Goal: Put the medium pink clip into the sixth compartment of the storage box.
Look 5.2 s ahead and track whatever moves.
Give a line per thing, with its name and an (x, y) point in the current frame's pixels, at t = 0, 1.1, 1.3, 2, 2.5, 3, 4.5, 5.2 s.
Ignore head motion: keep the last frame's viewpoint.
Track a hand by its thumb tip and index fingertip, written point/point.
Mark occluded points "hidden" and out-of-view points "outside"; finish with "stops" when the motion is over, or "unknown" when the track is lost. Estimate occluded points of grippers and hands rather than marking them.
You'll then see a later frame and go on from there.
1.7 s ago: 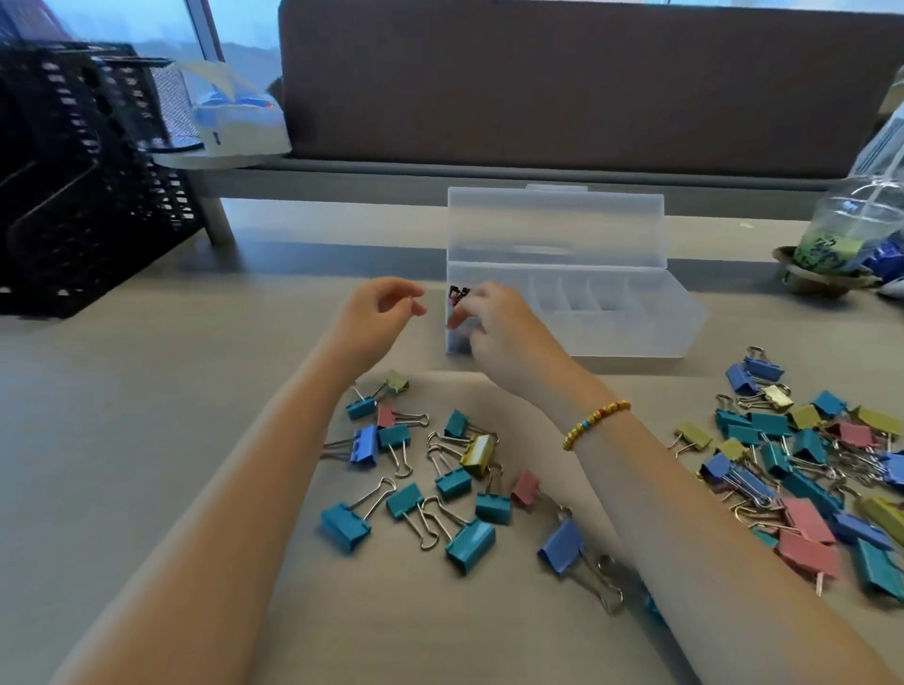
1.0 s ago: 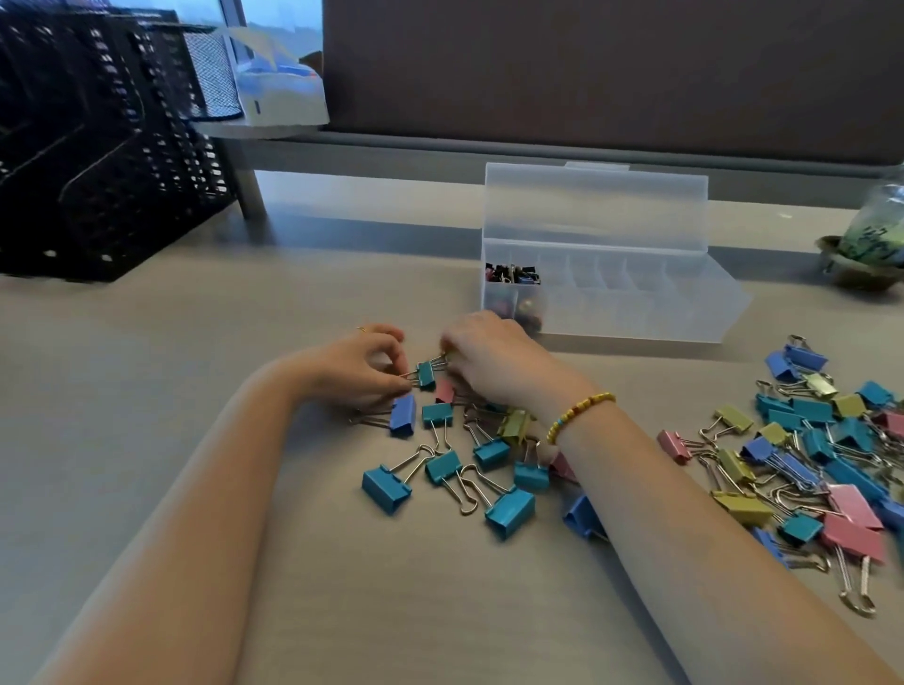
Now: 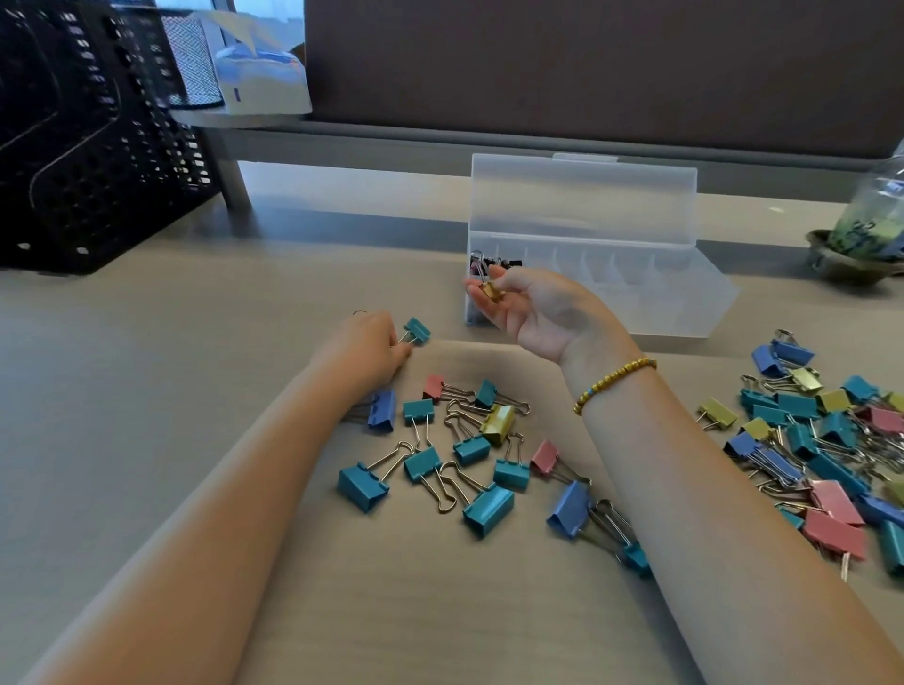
small teal binder clip: (417, 332) (411, 316) (413, 364) (420, 362) (426, 345) (501, 210) stops
small teal binder clip: (418, 411) (418, 411) (418, 411) (427, 379) (462, 300) (494, 227) (487, 225) (485, 226)
small pink binder clip: (432, 387) (442, 364) (448, 362) (444, 362) (463, 326) (552, 235) (543, 260) (543, 260)
left hand: (411, 335)/(395, 345) (438, 353)/(437, 351) (437, 400)/(422, 371) (450, 382)/(397, 377) (434, 357)/(417, 366) (496, 220)/(486, 231) (501, 221)/(492, 240) (499, 222)/(492, 240)
right hand: (489, 286)/(483, 269) (456, 365)/(467, 368) (483, 342)/(479, 358) (468, 354)/(459, 336) (475, 339)/(479, 328) (560, 223)/(555, 233) (552, 215)/(552, 223) (535, 266)/(540, 271)

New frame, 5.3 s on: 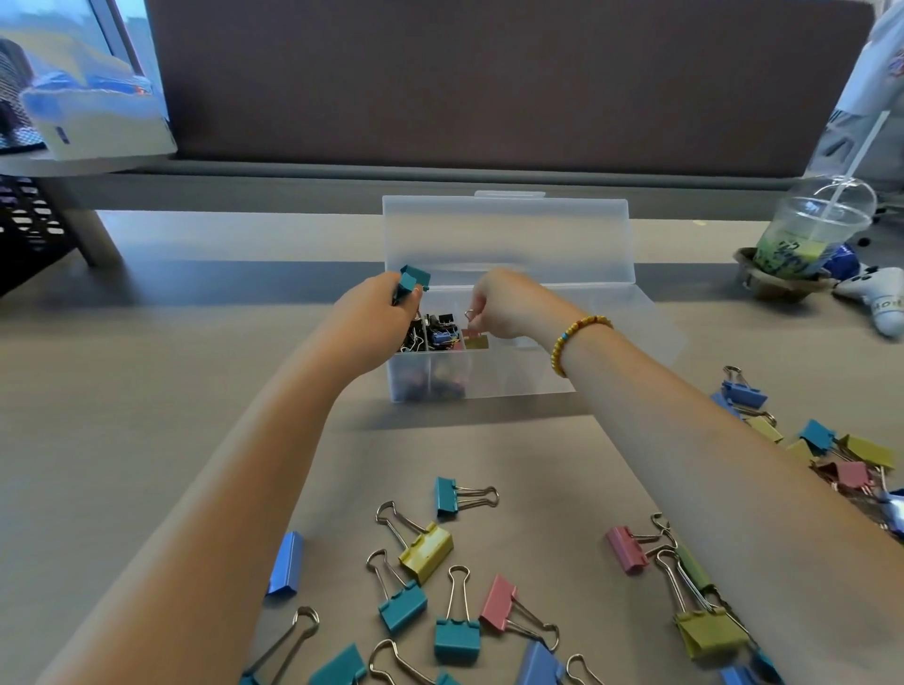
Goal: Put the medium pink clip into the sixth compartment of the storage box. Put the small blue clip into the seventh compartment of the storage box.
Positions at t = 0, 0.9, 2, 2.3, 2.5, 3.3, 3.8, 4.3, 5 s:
small teal binder clip: (415, 277) (429, 289) (475, 342) (475, 342) (475, 342) (475, 342) (475, 342) (475, 342) hidden
small teal binder clip: (400, 292) hidden (444, 283) (488, 289) (478, 327) (478, 328) (472, 334) (478, 386) (478, 386)
left hand: (416, 282)/(412, 303) (439, 301)/(436, 324) (438, 289)/(443, 317) (431, 281)/(433, 304) (436, 302)/(439, 315) (432, 286)/(439, 298) (430, 287)/(440, 300) (378, 294)/(387, 307) (363, 604)/(372, 565)
right hand: (471, 322)/(475, 325) (441, 282)/(427, 290) (449, 267)/(441, 286) (483, 286)/(489, 285) (475, 327)/(482, 322) (476, 325)/(483, 322) (471, 329)/(477, 327) (482, 293)/(471, 303) (445, 503)/(424, 473)

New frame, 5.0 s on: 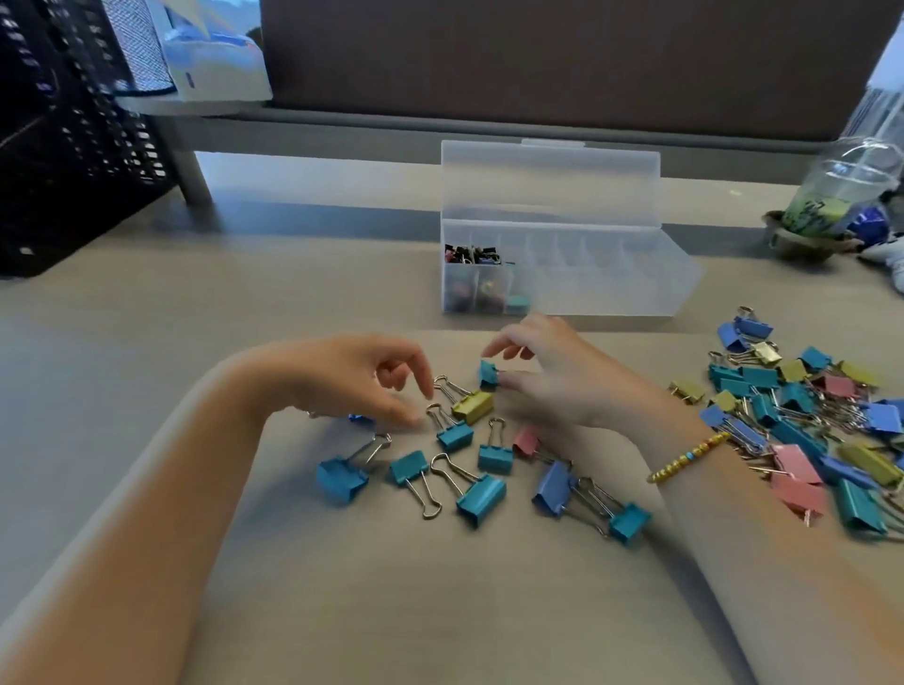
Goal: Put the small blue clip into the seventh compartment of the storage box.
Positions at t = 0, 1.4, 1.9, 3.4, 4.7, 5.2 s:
teal binder clip: (455, 436) (437, 404) (502, 322) hidden (514, 258) (514, 258)
teal binder clip: (408, 468) hidden (432, 443) hidden hidden hidden
teal binder clip: (496, 459) (496, 459) (496, 459) (512, 417) (501, 194) (501, 203)
small teal binder clip: (487, 374) (487, 374) (487, 374) (495, 369) (557, 234) (521, 263)
left hand: (429, 424)/(436, 401) (427, 405)/(412, 403) (480, 478)/(508, 465) (489, 427)/(477, 427) (481, 201)/(471, 209) (483, 208)/(473, 215)
right hand: (490, 373)/(474, 353) (454, 397)/(453, 378) (529, 301)/(526, 297) (513, 357)/(517, 362) (545, 207)/(532, 207) (508, 244)/(512, 256)

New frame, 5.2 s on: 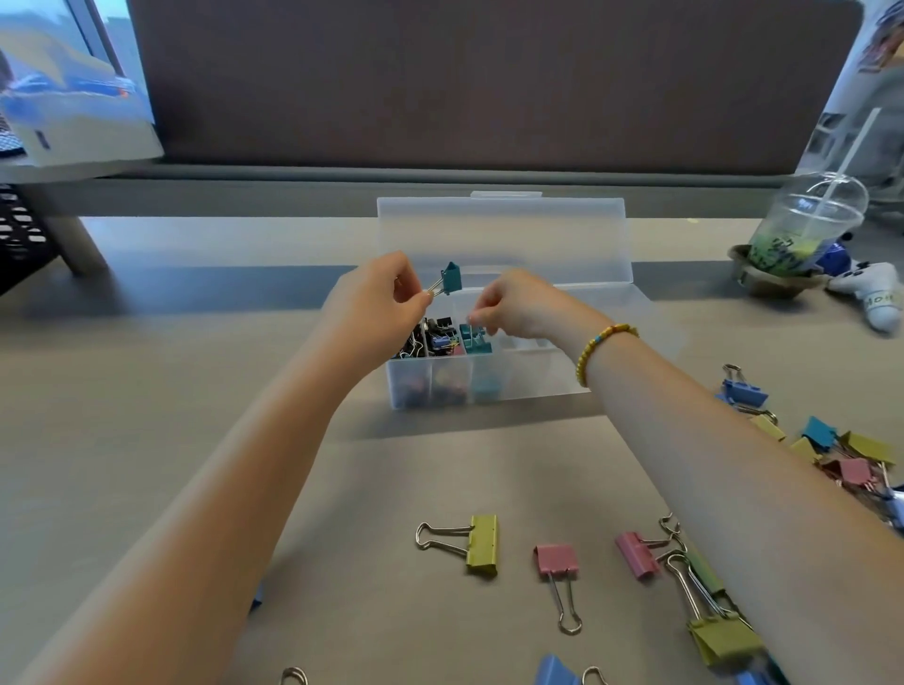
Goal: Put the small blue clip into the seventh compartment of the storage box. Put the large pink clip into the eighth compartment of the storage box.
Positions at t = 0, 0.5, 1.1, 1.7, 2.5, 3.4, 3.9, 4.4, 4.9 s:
teal binder clip: hidden hidden (429, 283) (452, 313) hidden hidden hidden hidden hidden
teal binder clip: (451, 278) (464, 282) (477, 329) (476, 331) hidden hidden hidden hidden hidden
medium pink binder clip: (555, 561) (555, 561) (555, 561) (555, 561) (555, 561) (562, 566) (525, 483) (499, 390) (463, 345)
teal binder clip: outside outside outside outside outside outside (570, 539) (509, 483) (496, 398)
left hand: (430, 284)/(417, 293) (443, 287)/(433, 298) (429, 272)/(445, 281) (436, 269)/(430, 274) (487, 373)/(486, 377) (584, 566)/(533, 521) (536, 490)/(502, 457) (479, 386)/(479, 378) (424, 312)/(438, 318)
right hand: (463, 315)/(469, 327) (466, 274)/(449, 281) (476, 303)/(469, 304) (444, 297)/(443, 306) (514, 335)/(538, 343) outside/(584, 589) (555, 525)/(568, 476) (508, 465)/(522, 459) (494, 468)/(495, 466)

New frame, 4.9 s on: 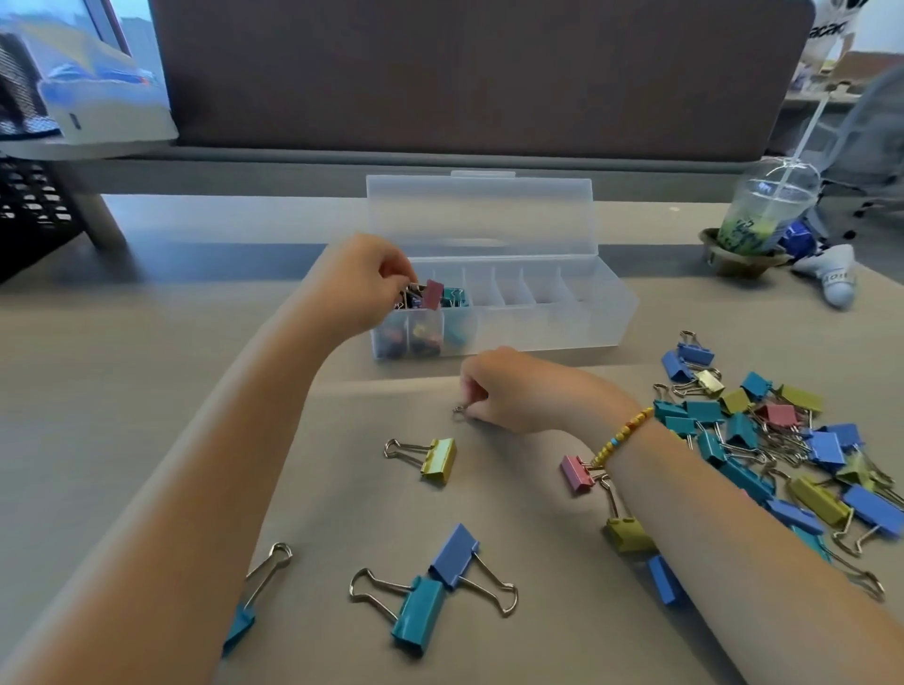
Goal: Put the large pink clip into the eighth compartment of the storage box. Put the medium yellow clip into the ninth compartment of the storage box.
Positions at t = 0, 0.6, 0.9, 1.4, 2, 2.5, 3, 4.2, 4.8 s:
medium pink binder clip: (432, 295) (422, 274) (420, 270) (425, 271) (456, 265) (452, 301) stops
teal binder clip: (465, 349) (458, 278) (447, 281) stops
pink binder clip: (576, 473) (576, 473) (576, 473) (576, 473) (576, 473) (576, 473) (576, 473) (581, 416) hidden
small yellow binder clip: hidden hidden hidden (629, 431) (629, 431) (629, 431) (629, 431) (698, 378) hidden
yellow binder clip: (633, 485) (633, 485) (633, 485) (633, 485) (633, 485) (633, 485) (633, 485) (633, 485) (610, 464)
left hand: (400, 268)/(413, 275) (389, 250)/(405, 259) (388, 245)/(403, 252) (391, 248)/(407, 253) (409, 246)/(415, 253) (426, 259)/(427, 265) (565, 399)/(558, 391) (616, 382)/(605, 376) (634, 469)/(607, 433)
right hand: (460, 405)/(463, 407) (468, 266)/(469, 272) (463, 263)/(459, 271) (472, 244)/(447, 249) (454, 269)/(464, 267) (470, 280)/(458, 283) (604, 378)/(594, 377) (678, 352)/(666, 350) (656, 437)/(636, 419)

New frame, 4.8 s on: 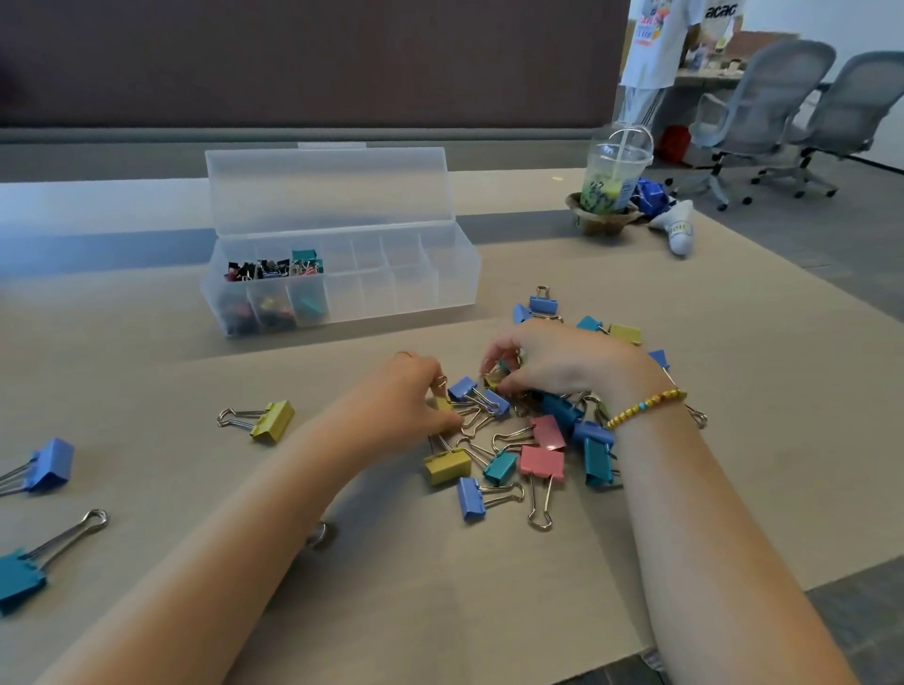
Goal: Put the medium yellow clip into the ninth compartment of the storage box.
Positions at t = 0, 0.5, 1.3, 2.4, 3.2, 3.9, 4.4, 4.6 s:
small yellow binder clip: (496, 377) hidden hidden hidden hidden (337, 228) (295, 267) (303, 268)
yellow binder clip: (444, 408) (413, 392) (360, 364) (268, 239) (264, 236) (259, 238) stops
small blue binder clip: (462, 388) (435, 363) (411, 363) stops
left hand: (465, 410)/(447, 382) (436, 379)/(423, 383) (368, 336)/(393, 350) (259, 208)/(263, 208) (254, 208)/(262, 208) (247, 212)/(256, 212) (249, 202)/(257, 207) (242, 197)/(252, 205)
right hand: (490, 380)/(476, 366) (447, 352)/(445, 347) (422, 347)/(436, 356) (290, 235)/(301, 248) (296, 228)/(321, 243) (308, 228)/(317, 221) (267, 241)/(318, 273) (306, 236)/(306, 245)

